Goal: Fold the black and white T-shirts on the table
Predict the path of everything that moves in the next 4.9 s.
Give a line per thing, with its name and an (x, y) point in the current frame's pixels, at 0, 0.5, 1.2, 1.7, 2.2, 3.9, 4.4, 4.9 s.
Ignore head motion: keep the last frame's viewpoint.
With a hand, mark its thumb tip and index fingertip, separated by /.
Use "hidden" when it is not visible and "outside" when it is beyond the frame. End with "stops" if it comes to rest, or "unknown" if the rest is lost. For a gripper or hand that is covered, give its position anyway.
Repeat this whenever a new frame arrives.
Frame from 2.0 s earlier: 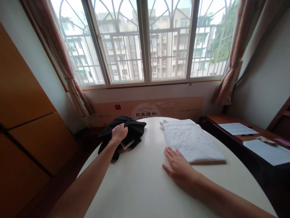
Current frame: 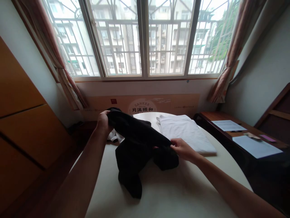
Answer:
black T-shirt with pink lettering: (140, 145) (156, 150) (153, 165) (160, 161) (152, 144) (149, 155) (146, 159) (149, 159)

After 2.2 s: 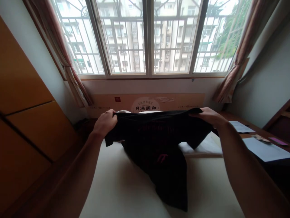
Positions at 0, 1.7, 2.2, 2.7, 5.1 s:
black T-shirt with pink lettering: (156, 142) (154, 152) (150, 156) (152, 157) (151, 159)
left hand: (117, 116)/(119, 115) (117, 140)/(121, 138) (134, 131)/(133, 134) (137, 116)/(136, 116) (118, 119)/(116, 118)
right hand: (190, 115)/(192, 116) (161, 150)/(156, 142) (163, 132)/(162, 131) (163, 123)/(164, 118) (190, 125)/(191, 127)

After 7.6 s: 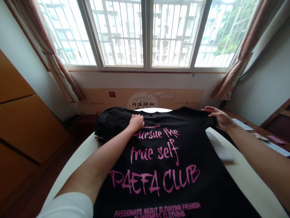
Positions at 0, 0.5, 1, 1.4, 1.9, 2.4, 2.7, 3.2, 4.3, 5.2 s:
black T-shirt with pink lettering: (156, 162) (156, 160) (157, 161) (157, 162) (156, 166) (156, 170) (156, 170) (156, 163) stops
left hand: (143, 121)/(142, 120) (143, 121)/(143, 119) (143, 121)/(143, 120) (162, 169)/(164, 153) unknown
right hand: (209, 116)/(206, 108) (201, 119)/(203, 122) (212, 120)/(216, 115) (168, 142)/(165, 131) outside/(170, 215) unknown

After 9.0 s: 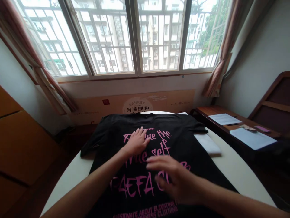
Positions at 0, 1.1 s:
left hand: (149, 138)/(146, 130) (155, 151)/(152, 140)
right hand: (154, 177)/(145, 165) (187, 110)/(188, 108)

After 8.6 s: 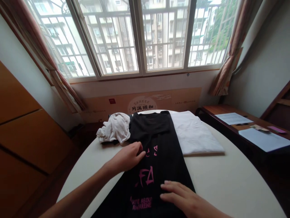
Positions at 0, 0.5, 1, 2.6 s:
left hand: (145, 153)/(142, 154) outside outside (131, 111)/(132, 112)
right hand: (170, 216)/(159, 200) (161, 169)/(154, 158) (161, 181)/(154, 180) (141, 129)/(138, 129)

